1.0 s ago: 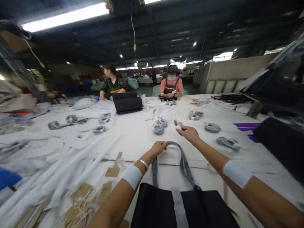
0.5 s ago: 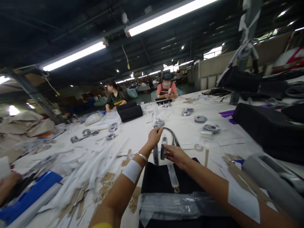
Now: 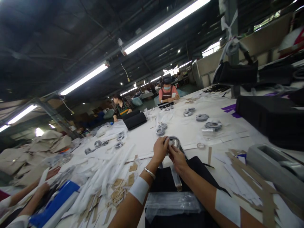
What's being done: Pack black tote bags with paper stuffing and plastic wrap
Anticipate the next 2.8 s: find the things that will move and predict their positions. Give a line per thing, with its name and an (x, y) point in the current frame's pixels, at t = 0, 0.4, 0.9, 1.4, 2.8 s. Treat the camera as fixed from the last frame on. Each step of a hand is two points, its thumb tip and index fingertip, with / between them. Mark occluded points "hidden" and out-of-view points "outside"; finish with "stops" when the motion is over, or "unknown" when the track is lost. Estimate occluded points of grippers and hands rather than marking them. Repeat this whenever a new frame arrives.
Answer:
black tote bag with wrapped handles: (181, 196) (182, 197) (185, 203) (184, 204) (191, 208)
left hand: (168, 139)/(168, 137) (171, 142)/(171, 138) (172, 149)/(171, 142) (171, 147)/(171, 144) (166, 148)/(168, 147)
right hand: (169, 146)/(169, 144) (173, 144)/(171, 143) (173, 146)/(172, 146) (173, 146)/(172, 146) (234, 176)/(232, 175)

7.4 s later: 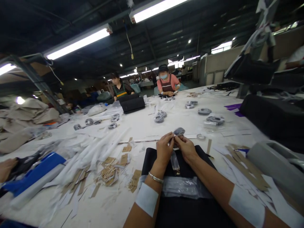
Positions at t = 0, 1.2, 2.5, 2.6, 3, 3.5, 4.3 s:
black tote bag with wrapped handles: (183, 187) (182, 189) (180, 193) (181, 193) stops
piece of clear tape: hidden hidden outside (277, 185) (175, 137) stops
right hand: (174, 136)/(175, 137) outside outside (283, 186)/(274, 182) (175, 136)/(176, 138) (173, 134)/(176, 140) (176, 139)/(177, 137)

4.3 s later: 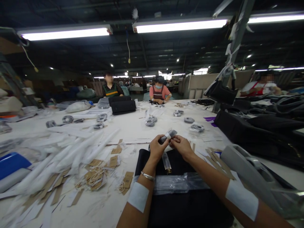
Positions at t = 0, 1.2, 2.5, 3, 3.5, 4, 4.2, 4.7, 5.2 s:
black tote bag with wrapped handles: (178, 187) (172, 180) (178, 182) stops
coiled gray strap: (168, 137) (161, 135) (164, 136) (163, 137) (162, 137) (169, 135) stops
brown hang tag with string: hidden hidden hidden (120, 148) (120, 148) (128, 142) (152, 131) (160, 130) (158, 132)
left hand: (167, 139)/(166, 137) (151, 136)/(150, 130) (156, 156)/(156, 151) (121, 154)/(120, 154) (121, 151)/(119, 152) (135, 124)/(134, 122) (154, 124)/(153, 121) (153, 122)/(152, 121) (150, 129)/(147, 131)
right hand: (169, 140)/(170, 139) (164, 128)/(164, 128) (161, 132)/(158, 133) (160, 133)/(158, 135) (159, 134)/(157, 136) (157, 134)/(153, 130) (156, 137)/(153, 127) (163, 130)/(159, 128) (160, 132)/(157, 131)

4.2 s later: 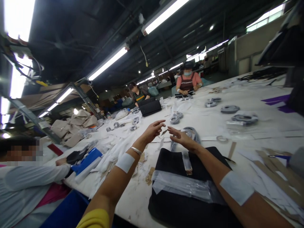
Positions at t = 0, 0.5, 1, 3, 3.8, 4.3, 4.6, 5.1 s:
brown hang tag with string: (164, 132) (174, 129) (174, 131) (173, 144) (173, 141) (169, 137) (171, 139) (172, 142)
left hand: (164, 124)/(166, 121) (166, 122)/(167, 121) (164, 129)/(163, 131) unknown
right hand: (170, 137)/(168, 127) (176, 129)/(174, 128) (176, 131)/(174, 130) (182, 139)/(182, 143) (177, 136)/(177, 141) (174, 139)/(172, 133) (174, 137)/(173, 136) (172, 140)/(170, 140)

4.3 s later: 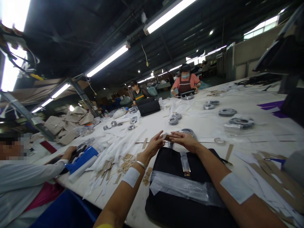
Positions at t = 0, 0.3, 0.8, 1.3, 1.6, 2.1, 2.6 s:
brown hang tag with string: (168, 137) (170, 139) (171, 143) (172, 155) (173, 154) (165, 149) (157, 140)
left hand: (165, 139)/(163, 131) (167, 139)/(164, 130) (169, 140)/(170, 131) (172, 152)/(168, 137) (173, 160)/(174, 152) (161, 148)/(163, 148) (152, 138)/(154, 138)
right hand: (173, 139)/(171, 134) (173, 138)/(172, 137) (171, 141)/(168, 141) (175, 139)/(170, 135) (174, 140)/(170, 138) (176, 143)/(170, 141) (175, 147)/(170, 146)

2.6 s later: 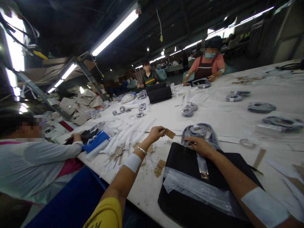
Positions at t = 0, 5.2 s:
left hand: (165, 131)/(166, 131) outside

